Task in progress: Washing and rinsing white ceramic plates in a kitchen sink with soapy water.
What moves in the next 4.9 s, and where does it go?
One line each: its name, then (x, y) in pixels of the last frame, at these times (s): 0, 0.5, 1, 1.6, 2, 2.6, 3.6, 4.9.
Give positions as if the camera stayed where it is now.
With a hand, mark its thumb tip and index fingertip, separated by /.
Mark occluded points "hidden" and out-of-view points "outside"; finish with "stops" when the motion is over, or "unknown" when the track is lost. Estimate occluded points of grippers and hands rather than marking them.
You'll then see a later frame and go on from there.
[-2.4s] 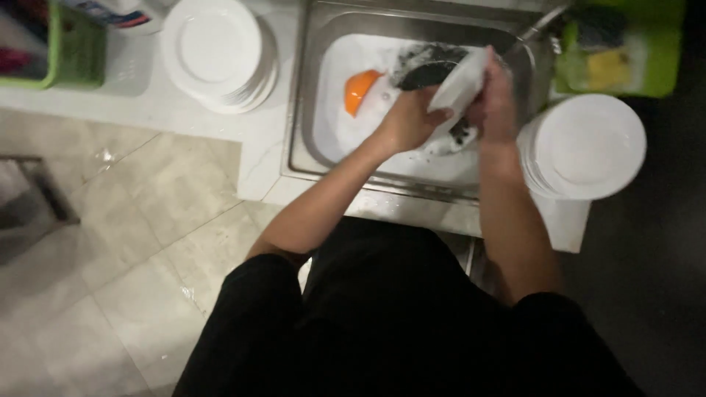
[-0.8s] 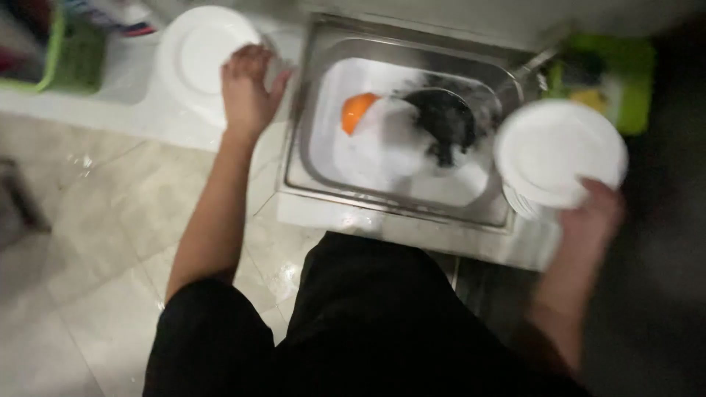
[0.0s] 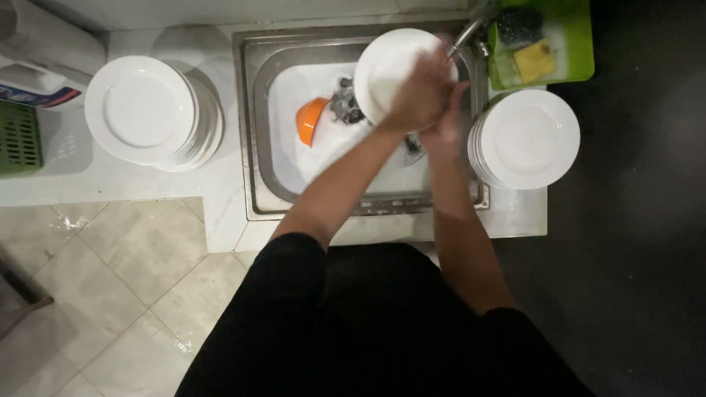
white ceramic plate: (404, 78) (406, 84) (398, 83) (411, 81) (407, 88) (444, 97) (439, 105) (435, 97)
left hand: (445, 82)/(446, 46) (445, 80)/(453, 63) (440, 81)/(448, 52) (437, 122)/(458, 89) (439, 89)/(440, 62) (425, 88)/(404, 73) (430, 58)/(430, 57) (435, 75)/(428, 47)
right hand: (463, 93)/(448, 67) (463, 87)/(437, 71) (460, 84)/(429, 58) (471, 88)/(447, 71) (469, 87)/(437, 66) (479, 104)/(467, 93) (441, 135)/(447, 120) (489, 103)/(454, 77)

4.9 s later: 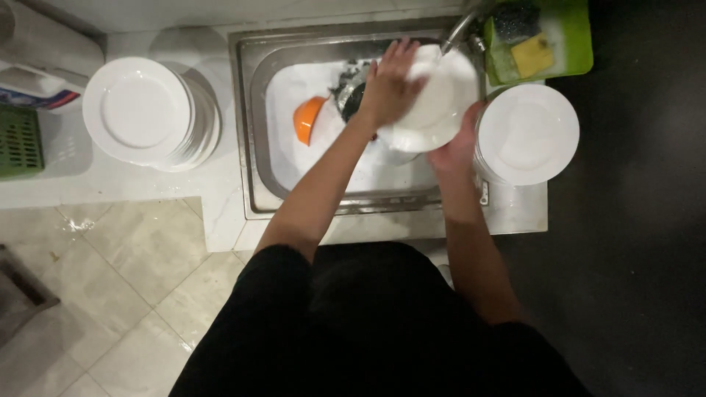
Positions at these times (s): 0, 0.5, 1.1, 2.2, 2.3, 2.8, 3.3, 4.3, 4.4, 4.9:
white ceramic plate: (427, 98) (446, 87) (407, 99) (133, 122) (137, 120) (135, 106) stops
white ceramic plate: (528, 133) (528, 133) (528, 133) (533, 129) (533, 128) (533, 128) (426, 87) (397, 86) (413, 78) (409, 80)
left hand: (427, 76)/(420, 48) (440, 98)/(431, 63) (387, 114)/(381, 106) (158, 160)/(159, 128) (183, 141)/(165, 121) (291, 98)/(302, 91) (444, 77)/(447, 78) (428, 69)/(416, 31) (440, 101)/(442, 66) (457, 93)/(454, 60)
right hand: (481, 103)/(447, 78) (492, 94)/(460, 67) (431, 90)/(416, 88) (548, 139)/(604, 134) (552, 141)/(574, 143) (553, 147)/(569, 126) (470, 94)/(458, 80) (457, 77)/(424, 57) (468, 74)/(438, 61) (465, 80)/(436, 63)

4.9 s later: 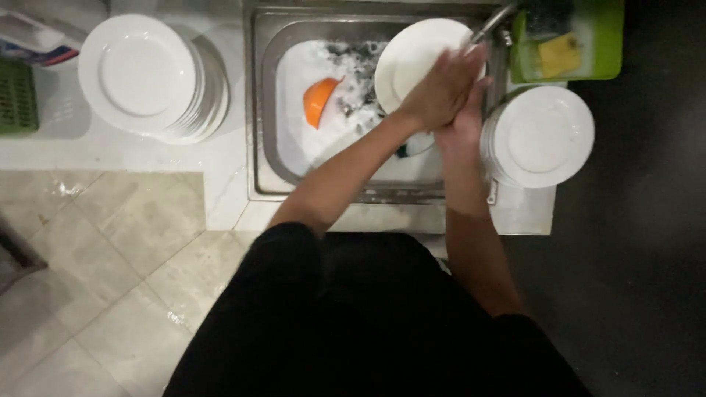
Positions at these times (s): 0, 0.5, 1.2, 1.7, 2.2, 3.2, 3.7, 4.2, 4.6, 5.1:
white ceramic plate: (430, 73) (439, 64) (463, 75) (420, 87) (450, 85) (442, 77) (452, 92) (435, 91) (292, 73) (130, 101)
left hand: (478, 91)/(478, 56) (467, 102)/(481, 89) (456, 62)/(439, 30) (442, 95)/(447, 93) (449, 35)/(454, 38) (501, 86)/(491, 69) (461, 54)/(455, 39) (438, 126)/(442, 89) (282, 101)/(283, 78) (110, 132)/(96, 126)
right hand: (488, 78)/(459, 57) (506, 77)/(467, 57) (512, 80)/(486, 60) (476, 63)/(451, 61) (449, 121)/(448, 108) (508, 74)/(475, 49) (502, 94)/(470, 69) (481, 71)/(447, 67) (486, 37)/(480, 24) (551, 126)/(583, 112)

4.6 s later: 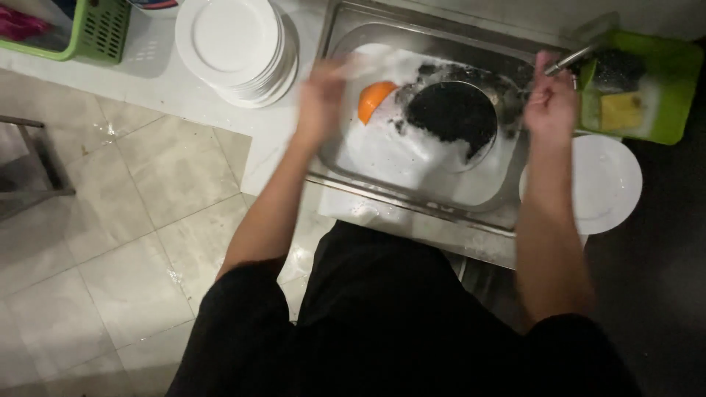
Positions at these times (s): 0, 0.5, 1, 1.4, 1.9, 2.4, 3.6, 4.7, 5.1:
white ceramic plate: (355, 66) (203, 56) (224, 44) (223, 31) stops
white ceramic plate: (595, 184) (595, 184) (579, 187) (565, 160) (445, 93) (443, 113) (471, 106) (523, 111) (511, 93)
left hand: (340, 89)/(348, 68) (178, 79)/(168, 71) (191, 63)/(179, 65) (318, 43)/(315, 47) (483, 109)/(465, 100) (437, 77)/(428, 66) (470, 92)/(473, 79) (512, 133)/(517, 111) (509, 127)/(531, 113)
right hand: (546, 77)/(542, 64) (588, 178)/(623, 172) (594, 208)/(617, 219) (600, 219)/(600, 209) (522, 171)/(524, 163) (496, 160)/(502, 150) (476, 147)/(498, 141) (551, 130)/(530, 116) (559, 125)/(542, 101)

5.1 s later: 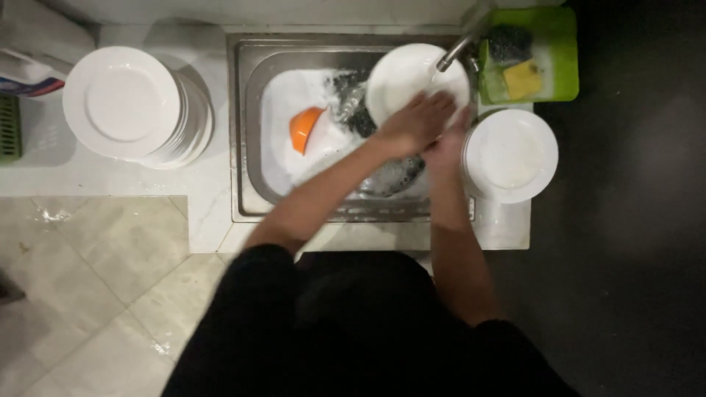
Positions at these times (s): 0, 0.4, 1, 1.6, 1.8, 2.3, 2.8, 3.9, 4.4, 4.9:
white ceramic plate: (418, 92) (405, 96) (441, 95) (404, 108) (402, 111) (439, 101) (432, 81) (296, 120) (109, 111) (120, 111)
white ceramic plate: (512, 156) (512, 156) (512, 156) (512, 156) (512, 156) (512, 156) (512, 156) (512, 156) (516, 152) (534, 146)
left hand: (431, 119)/(448, 101) (447, 115)/(455, 82) (436, 125)/(448, 100) (425, 141)/(432, 114) (429, 93)/(435, 70) (465, 111)/(480, 96) (453, 115)/(471, 82) (283, 138)/(283, 151) (135, 138)/(143, 114) (180, 142)/(157, 111)
right hand: (473, 107)/(454, 87) (434, 115)/(448, 99) (498, 99)/(461, 92) (446, 81)/(428, 85) (443, 96)/(425, 86) (484, 105)/(460, 87) (487, 89)/(463, 65) (489, 135)/(499, 124) (528, 174)/(551, 178) (553, 178)/(561, 155)

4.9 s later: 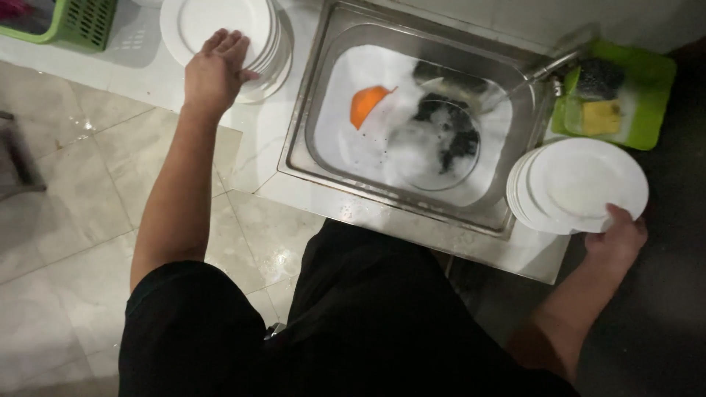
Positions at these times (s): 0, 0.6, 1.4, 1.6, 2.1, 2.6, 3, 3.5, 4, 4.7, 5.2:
white ceramic plate: (216, 24) (228, 9) stops
white ceramic plate: (588, 184) (492, 94) (504, 94) (497, 105) (509, 97) (505, 102) (511, 102) (494, 104) (496, 105) (528, 100) (513, 93)
left hand: (256, 75)/(246, 37) (480, 87)/(489, 38) (521, 130)/(532, 119) (493, 111)/(507, 82) (485, 100)/(495, 83) (494, 106)/(507, 72) (508, 122)/(530, 93) (484, 101)/(488, 87) (517, 65)/(510, 74) (530, 117)/(550, 103) (505, 140)/(537, 117)
right hand: (598, 220)/(613, 201) (510, 118)/(520, 103) (548, 122)/(522, 96) (547, 133)/(514, 107) (548, 119)/(525, 102) (551, 122)/(525, 102) (557, 115)/(537, 99) (501, 111)/(487, 111) (507, 122)/(494, 118) (567, 122)/(548, 96) (559, 113)/(536, 100)

